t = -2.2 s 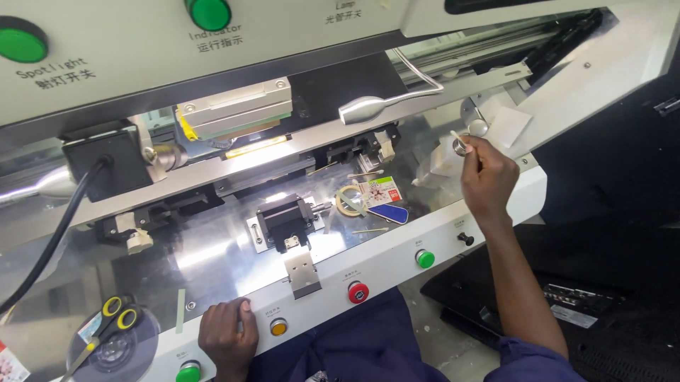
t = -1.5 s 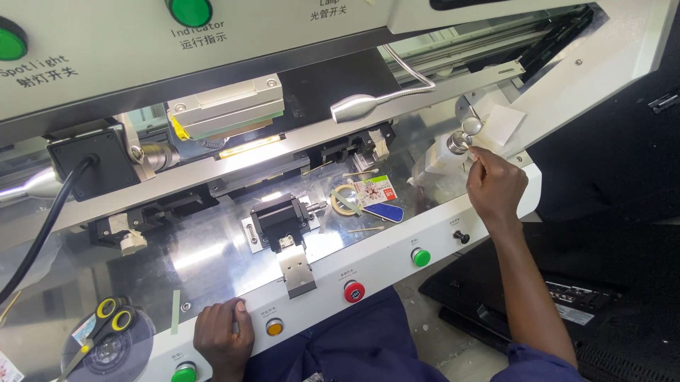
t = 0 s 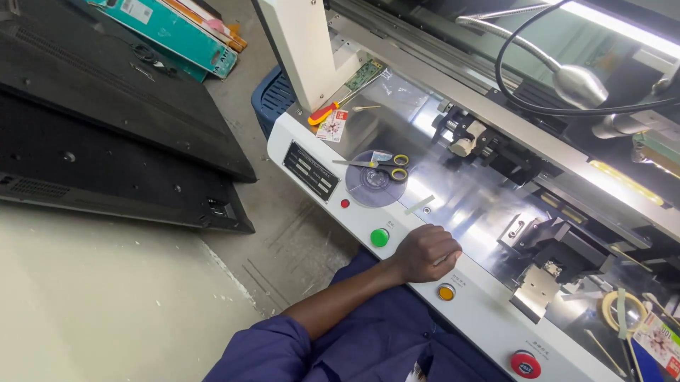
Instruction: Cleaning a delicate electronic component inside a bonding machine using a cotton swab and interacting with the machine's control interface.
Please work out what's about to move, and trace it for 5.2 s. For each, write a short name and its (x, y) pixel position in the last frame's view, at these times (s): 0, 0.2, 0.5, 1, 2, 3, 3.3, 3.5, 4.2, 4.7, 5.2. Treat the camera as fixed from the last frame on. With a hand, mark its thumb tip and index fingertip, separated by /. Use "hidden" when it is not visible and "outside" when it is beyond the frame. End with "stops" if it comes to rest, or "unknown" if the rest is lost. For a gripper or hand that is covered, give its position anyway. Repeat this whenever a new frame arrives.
cotton swab: hidden hidden (657, 302) (629, 241) (659, 294) outside outside (675, 231) (658, 202) (657, 199) (625, 170)
left hand: (457, 251)/(453, 254) (458, 251)/(453, 254) (457, 251)/(451, 257) (455, 250)/(448, 254) (470, 251)/(466, 255) (471, 258)/(468, 263) (474, 259)/(471, 263) (471, 255)/(469, 260) (465, 249)/(462, 252) stops

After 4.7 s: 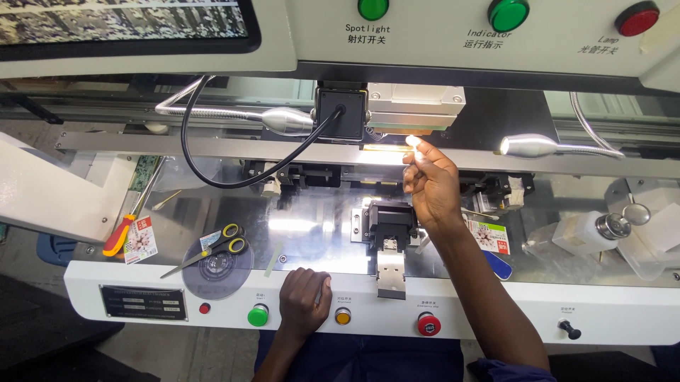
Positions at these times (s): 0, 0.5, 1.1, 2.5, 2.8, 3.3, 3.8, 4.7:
cotton swab: (414, 147) (383, 141) (387, 149) (543, 239) stops
left hand: (325, 278)/(326, 282) (325, 277)/(325, 282) (327, 278)/(327, 282) (344, 313)/(339, 310) (348, 314)/(341, 308) stops
right hand: (416, 156)/(412, 137) (382, 158)/(381, 136) (398, 165)/(386, 146) (462, 150)/(449, 140) (461, 123)/(454, 119) (465, 110)/(477, 112) (465, 113)/(476, 116) (464, 108)/(461, 108)

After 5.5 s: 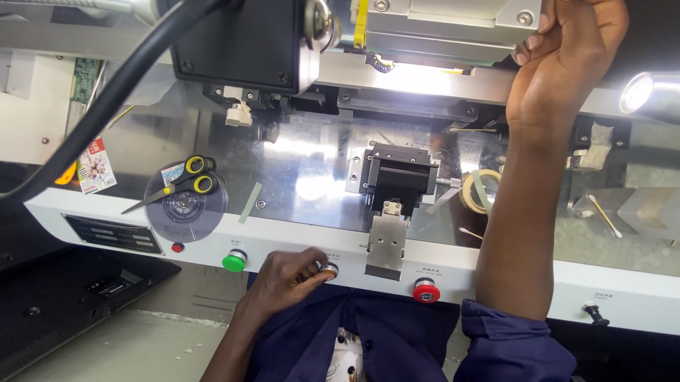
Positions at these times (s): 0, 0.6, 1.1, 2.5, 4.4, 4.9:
right hand: outside/(565, 15) (553, 1)/(571, 12) (552, 3)/(575, 7) (552, 24)/(546, 27) unknown

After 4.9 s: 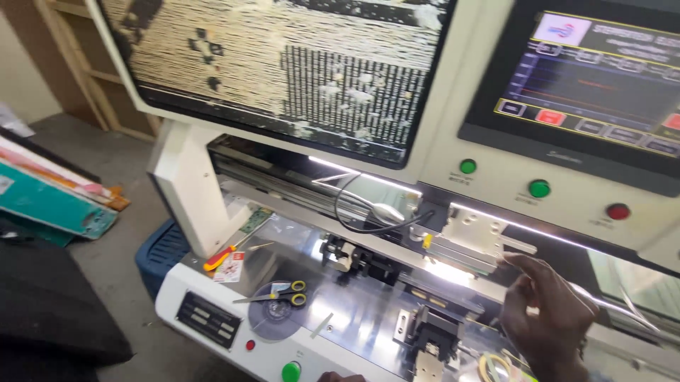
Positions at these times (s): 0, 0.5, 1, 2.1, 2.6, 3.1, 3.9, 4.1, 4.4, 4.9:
right hand: (528, 283)/(508, 260) (500, 325)/(483, 317) (510, 294)/(499, 288) (522, 276)/(530, 264) (517, 252)/(509, 254) (518, 248)/(508, 251) (526, 280)/(507, 287) (552, 246)/(555, 223) (535, 209)/(557, 173) (498, 294)/(490, 276)

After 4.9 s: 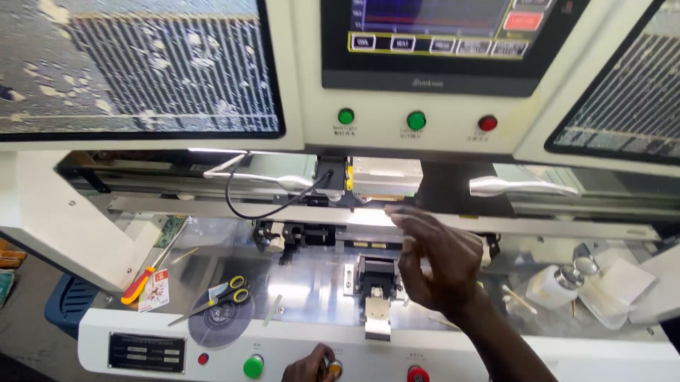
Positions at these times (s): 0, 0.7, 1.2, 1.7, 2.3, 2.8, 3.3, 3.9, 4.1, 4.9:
thin amber flex film strip: hidden hidden hidden hidden hidden (474, 295) (445, 294) (406, 292) (409, 293) (411, 295)
left hand: (338, 373)/(330, 360) (324, 346)/(321, 349) (320, 317)/(316, 334) (325, 323)/(320, 328) (322, 319)/(320, 326) (403, 317)/(399, 315) (417, 307)/(417, 303) (397, 293)/(392, 292) (399, 294)/(394, 296) (400, 297)/(395, 298)
right hand: (405, 236)/(394, 221) (544, 311)/(538, 301) (650, 242)/(640, 238) (648, 247)/(640, 244) (634, 235)/(627, 239) (476, 289)/(478, 293) (422, 310)/(423, 307) (448, 307)/(447, 300) (439, 305)/(437, 297) (418, 302)/(419, 295)

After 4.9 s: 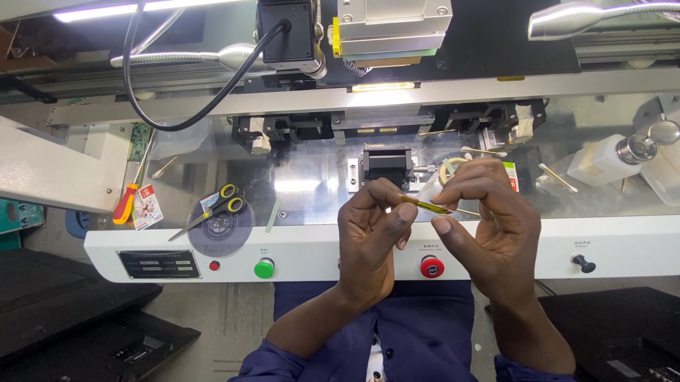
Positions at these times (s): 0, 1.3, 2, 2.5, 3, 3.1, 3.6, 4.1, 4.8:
thin amber flex film strip: (426, 205) (441, 216) (430, 202) (390, 185) (380, 184) stops
hinged metal clamp plate with black tip: hidden (386, 222) (389, 200) (387, 195) stops
left hand: (410, 208)/(404, 209) (368, 224)/(387, 212) (395, 205)/(391, 191) (395, 198)/(387, 184) stops
right hand: (436, 215)/(437, 203) (453, 218)/(452, 219) (439, 204)/(440, 202) (399, 183)/(400, 181) (392, 180)/(390, 180) (392, 181)/(389, 180) stops

